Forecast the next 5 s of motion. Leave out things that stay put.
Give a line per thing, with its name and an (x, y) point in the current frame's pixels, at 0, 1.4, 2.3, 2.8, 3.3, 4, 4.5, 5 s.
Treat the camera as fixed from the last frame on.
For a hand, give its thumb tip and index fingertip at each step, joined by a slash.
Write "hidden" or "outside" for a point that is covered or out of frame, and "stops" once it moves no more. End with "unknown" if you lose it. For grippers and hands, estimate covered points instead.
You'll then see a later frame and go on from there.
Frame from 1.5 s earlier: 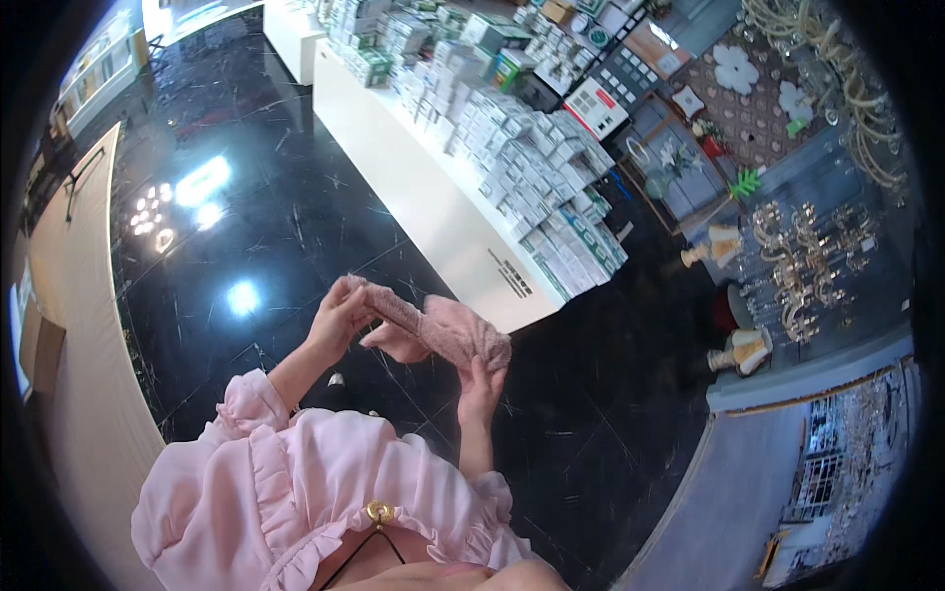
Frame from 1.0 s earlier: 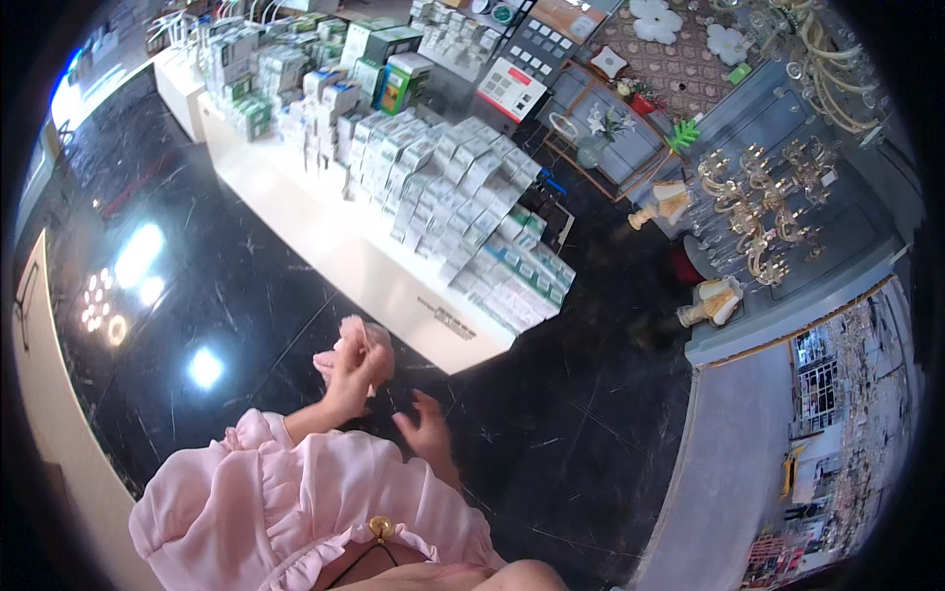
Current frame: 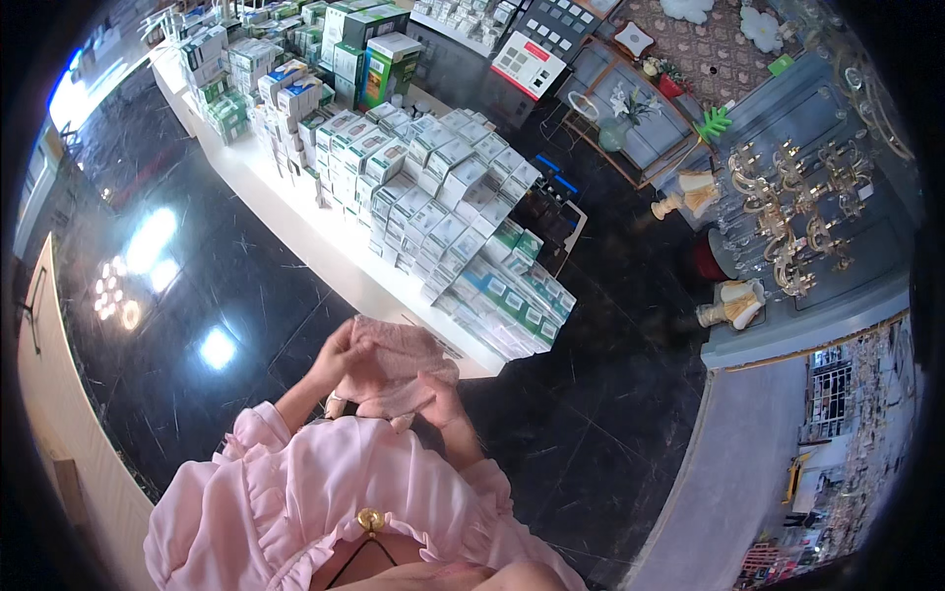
pink cloth: (396, 362) (385, 339) (424, 363) (385, 219) (412, 201) (424, 217) (461, 247) (477, 264)
left hand: (371, 344)/(373, 334) (332, 314)/(325, 290) (391, 360)/(393, 332) (365, 218)/(369, 202) (416, 220)/(411, 190) (424, 237)/(425, 212) (455, 266)/(458, 246) (466, 282)/(478, 250)
right hand: (423, 372)/(408, 359) (469, 356)/(471, 348) (445, 360)/(468, 343) (450, 293)/(466, 272) (445, 277)/(477, 258) (448, 280)/(467, 259) (448, 276)/(478, 255) (475, 269)/(484, 260)

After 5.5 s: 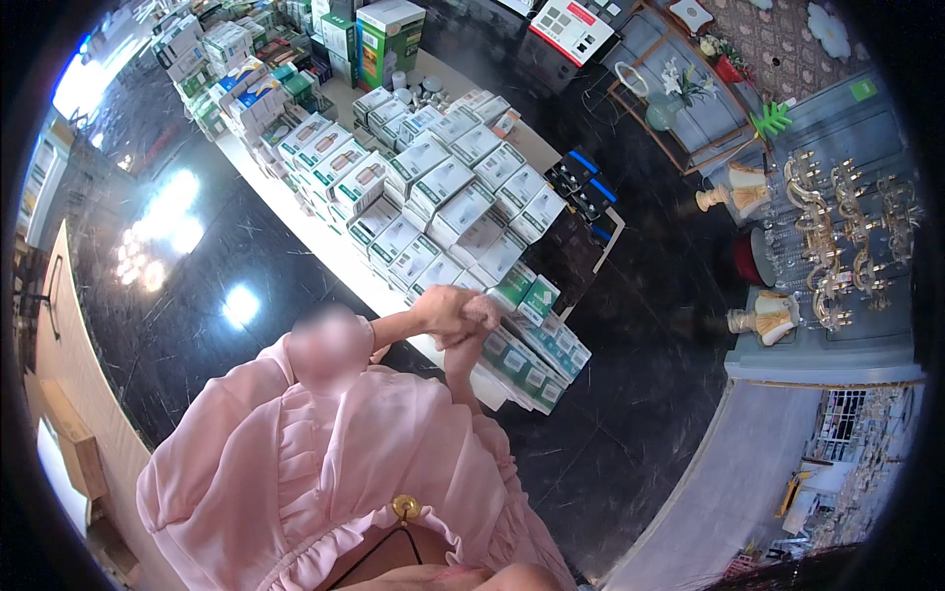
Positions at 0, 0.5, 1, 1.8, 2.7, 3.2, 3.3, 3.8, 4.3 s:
pink cloth: (481, 310) (398, 243) (429, 275) (412, 284) (450, 324) (532, 380) (518, 354) (524, 358) (592, 388)
left hand: (471, 330)/(477, 298) (386, 246)/(386, 213) (429, 281)/(431, 254) (387, 282)/(394, 269) (439, 350)/(451, 323) (438, 363)/(456, 349) (439, 364)/(452, 351) (434, 361)/(443, 342) (467, 349)/(487, 333)
right hand: (472, 316)/(473, 307) (447, 321)/(476, 303) (447, 321)/(473, 304) (449, 322)/(474, 305) (468, 352)/(476, 326) (528, 386)/(539, 378) (503, 362)/(515, 348) (497, 366)/(513, 357) (592, 390)/(602, 382)

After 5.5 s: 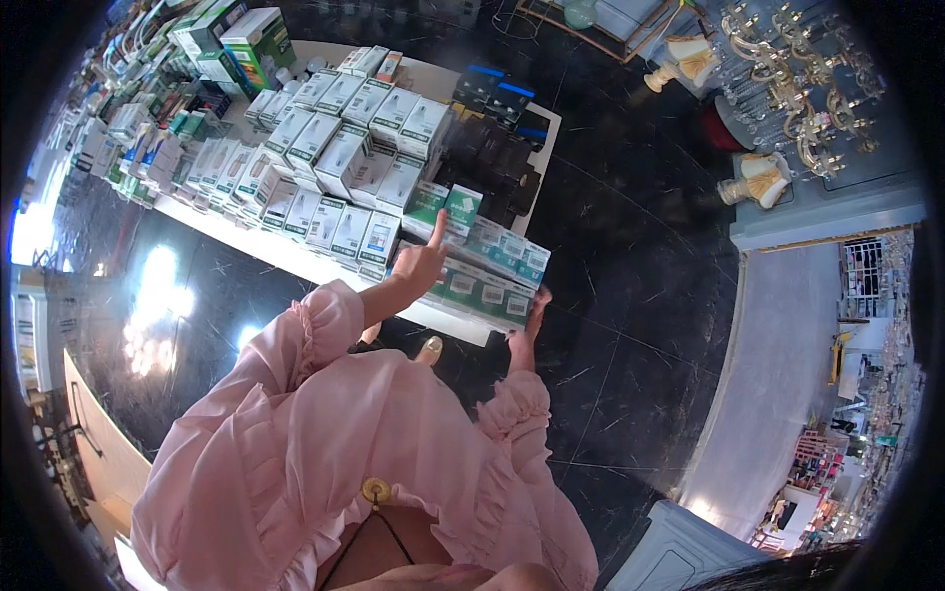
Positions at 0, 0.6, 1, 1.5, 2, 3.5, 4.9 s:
pink cloth: (537, 307) (432, 316) (430, 317) (595, 389) (530, 355) (329, 288) (315, 264)
left hand: (438, 279)/(435, 253) (439, 279)/(447, 247) (452, 283)/(461, 250) (443, 281)/(449, 246) (440, 278)/(443, 249) (324, 288)/(343, 285) (309, 269)/(306, 254)
right hand: (543, 298)/(529, 291) (456, 304)/(438, 290) (436, 295)/(433, 291) (598, 392)/(597, 381) (543, 339)/(533, 330) (335, 323)/(340, 294) (326, 229)/(311, 219)

